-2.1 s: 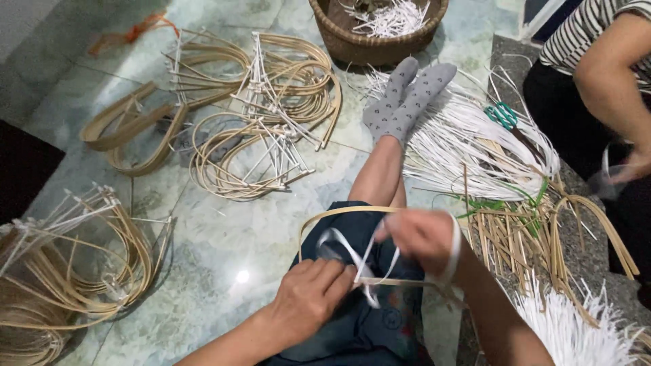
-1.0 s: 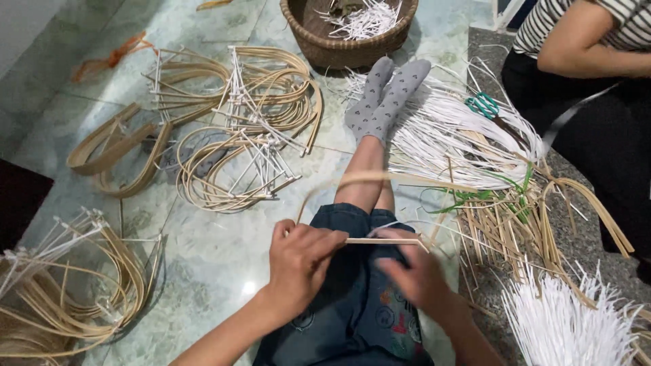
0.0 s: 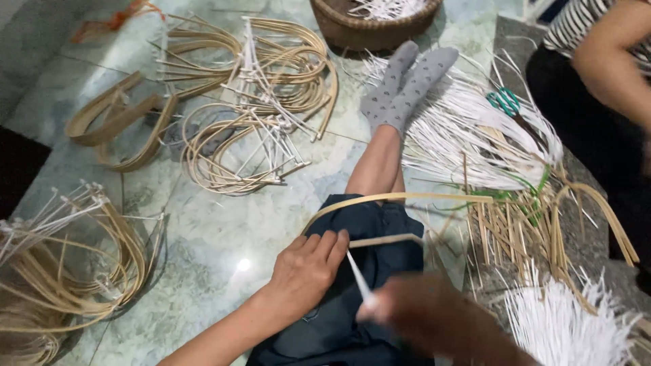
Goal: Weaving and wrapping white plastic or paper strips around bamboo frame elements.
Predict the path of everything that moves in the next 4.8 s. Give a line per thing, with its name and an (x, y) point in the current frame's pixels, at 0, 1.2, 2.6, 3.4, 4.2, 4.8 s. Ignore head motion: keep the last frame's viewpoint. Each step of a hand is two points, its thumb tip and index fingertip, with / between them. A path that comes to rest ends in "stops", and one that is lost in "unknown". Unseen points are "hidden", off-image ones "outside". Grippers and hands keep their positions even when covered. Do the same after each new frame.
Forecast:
curved bamboo frame: (361, 199) (345, 208) (340, 208) (348, 220) (343, 212) (338, 211)
white wrapping strip: (360, 279) (360, 231) (366, 236) (344, 294) (348, 265) (349, 286)
left hand: (331, 265)/(344, 235) (337, 275)/(343, 253) (339, 280)/(347, 257) (323, 268)/(340, 238) (327, 273)/(344, 244) (323, 272)/(340, 244)
right hand: (379, 312)/(371, 319) (377, 200)/(372, 211) (389, 211)/(381, 220) (359, 345)/(353, 355) (360, 282)/(349, 283) (369, 319)/(367, 328)

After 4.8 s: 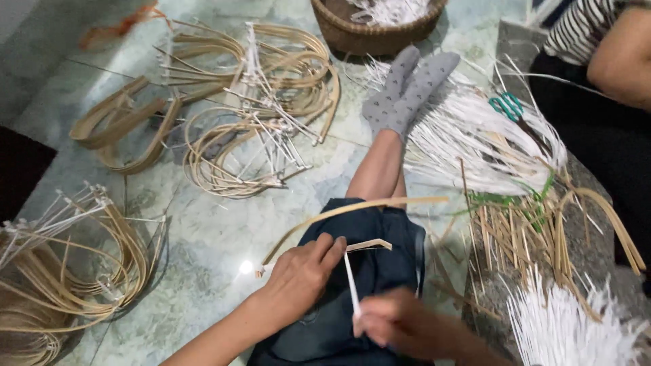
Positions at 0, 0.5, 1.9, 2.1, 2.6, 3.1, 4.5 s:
curved bamboo frame: (341, 209) (334, 209) (325, 215) (329, 224) (323, 221) (320, 217) (328, 213)
white wrapping strip: (352, 285) (362, 277) (371, 242) (353, 280) (349, 289) (354, 294) (365, 287)
left hand: (326, 270)/(343, 242) (328, 276)/(344, 247) (346, 285)/(352, 263) (333, 276)/(346, 253) (327, 274)/(344, 246) (330, 274)/(344, 249) (350, 275)/(361, 258)
right hand: (372, 318)/(369, 327) (391, 300)/(394, 313) (391, 233)/(388, 244) (364, 297)/(362, 306) (358, 321)/(361, 337) (375, 344)/(374, 356) (377, 309)/(365, 306)

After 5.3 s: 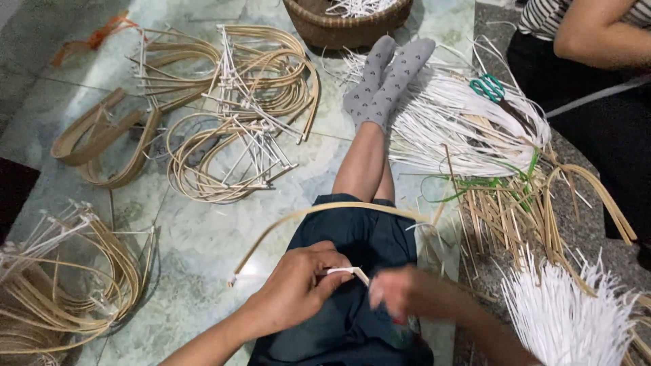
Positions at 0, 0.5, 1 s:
white wrapping strip: (344, 270) (378, 257) (370, 265)
right hand: (380, 297)/(382, 306) (394, 271)/(395, 281) (386, 283)/(378, 279)

